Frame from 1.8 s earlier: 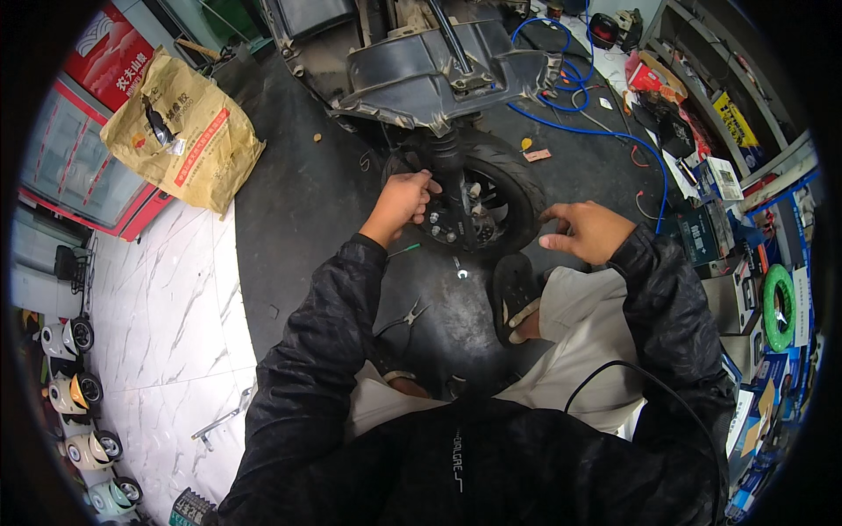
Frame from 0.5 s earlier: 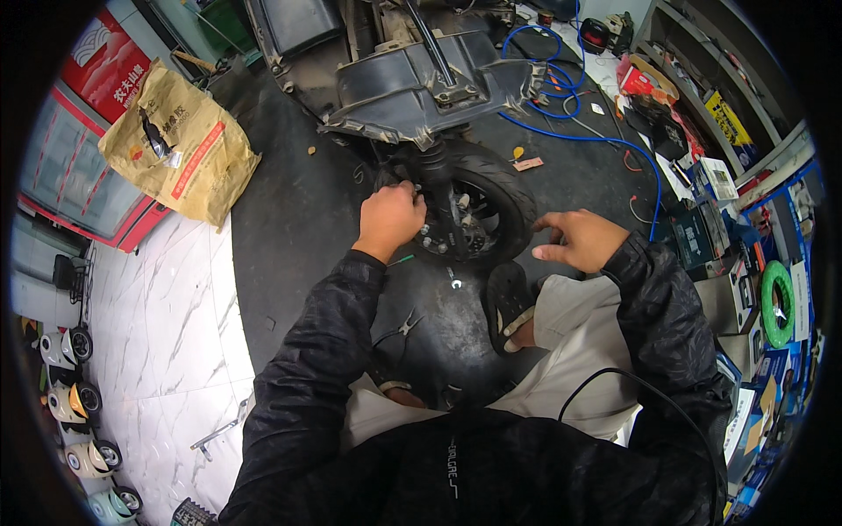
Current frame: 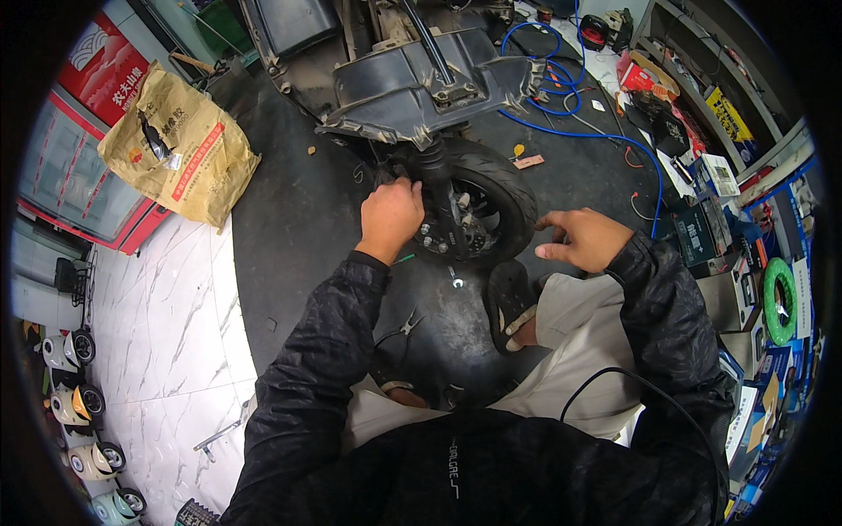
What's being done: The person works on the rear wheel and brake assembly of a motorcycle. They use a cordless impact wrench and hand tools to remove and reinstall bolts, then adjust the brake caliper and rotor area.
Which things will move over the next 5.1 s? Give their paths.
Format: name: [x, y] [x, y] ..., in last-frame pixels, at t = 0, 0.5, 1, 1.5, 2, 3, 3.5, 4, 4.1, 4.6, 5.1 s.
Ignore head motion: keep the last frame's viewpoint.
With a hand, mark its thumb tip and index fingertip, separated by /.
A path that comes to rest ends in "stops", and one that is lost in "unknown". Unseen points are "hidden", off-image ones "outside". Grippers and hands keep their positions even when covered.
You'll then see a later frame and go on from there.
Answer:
left hand: [418, 184]/[406, 195] [419, 190]/[408, 189] [422, 189]/[409, 190] [421, 190]/[405, 190] [421, 190]/[407, 194] [419, 182]/[425, 202] [418, 185]/[429, 200] [419, 184]/[424, 207] [420, 185]/[419, 206] [423, 188]/[412, 197] [470, 194]/[457, 187]
right hand: [541, 254]/[546, 231] [540, 255]/[544, 229] [542, 254]/[546, 231] [543, 254]/[548, 232] [545, 255]/[548, 232] [546, 254]/[549, 233] [546, 255]/[549, 232] [546, 255]/[548, 234] [546, 255]/[547, 234] [543, 247]/[548, 224] [663, 208]/[655, 198]

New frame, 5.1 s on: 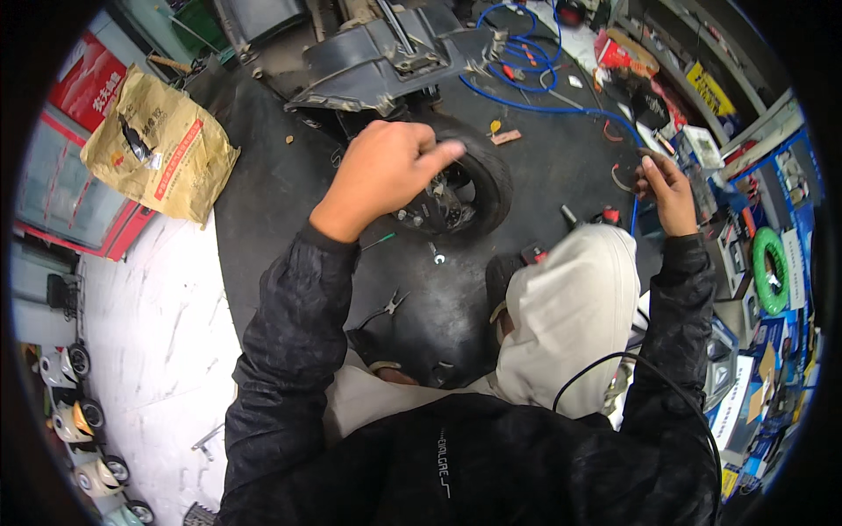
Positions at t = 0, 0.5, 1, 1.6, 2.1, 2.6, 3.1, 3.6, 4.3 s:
cordless impact wrench: [535, 254] [535, 254] [578, 244] hidden hidden hidden [634, 179] [659, 127] [459, 270]
long black socket bit: hidden hidden hidden [362, 222] [362, 222] [362, 222] [350, 224] [339, 227] [335, 216]
left hand: [438, 159]/[425, 154] [333, 225]/[323, 243] [330, 264]/[324, 270] [374, 291]/[367, 288] [398, 302]/[388, 291] [350, 251]/[343, 249] [375, 243]/[371, 231] [328, 258]/[325, 255] [335, 218]/[358, 215]
right hand: [641, 169]/[632, 161] [539, 291]/[553, 283] [549, 262]/[570, 260] [561, 259]/[581, 257] [574, 268]/[590, 263] [589, 288]/[602, 278] [630, 226]/[645, 208] [646, 132]/[648, 127] [438, 302]/[416, 271]

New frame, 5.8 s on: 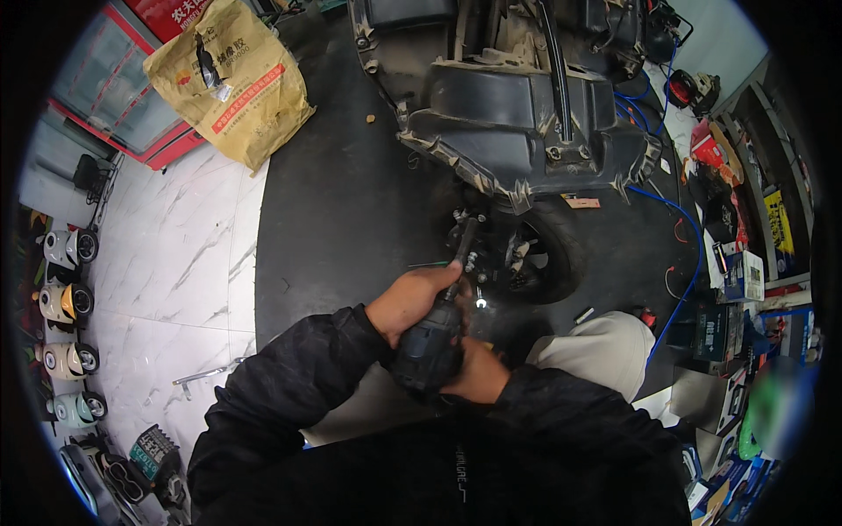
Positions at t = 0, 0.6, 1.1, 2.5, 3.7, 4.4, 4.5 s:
cordless impact wrench: [432, 345] [420, 327] [414, 325] [421, 321] [419, 321] [428, 315] [431, 315]
long black socket bit: [466, 242] [472, 238] [470, 235] [475, 227] [478, 226] hidden hidden
left hand: [458, 264]/[468, 296] [463, 256]/[468, 290] [457, 249]/[456, 232] [475, 245]/[479, 199] [477, 235]/[478, 202] [479, 222]/[475, 208] [479, 221]/[476, 209]
right hand: [428, 387]/[431, 348] [413, 364]/[416, 337] [408, 358]/[416, 328] [412, 356]/[418, 325] [412, 356]/[421, 328] [416, 349]/[429, 317] [416, 344]/[429, 314]

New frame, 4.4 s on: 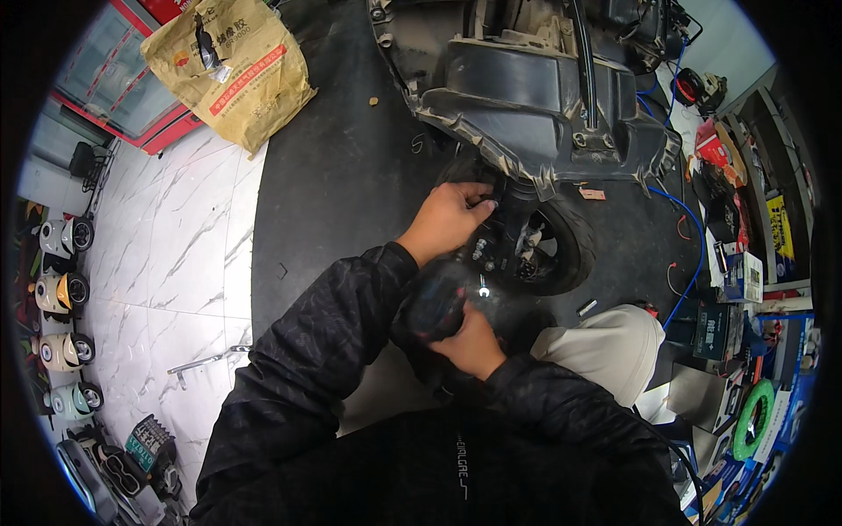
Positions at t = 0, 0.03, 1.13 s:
cordless impact wrench: [434, 304] [437, 304] [423, 339]
left hand: [490, 208]/[485, 194] [490, 207]/[486, 195] [463, 290]/[447, 289]
right hand: [421, 339]/[434, 306] [421, 334]/[435, 303] [424, 371]/[437, 339]

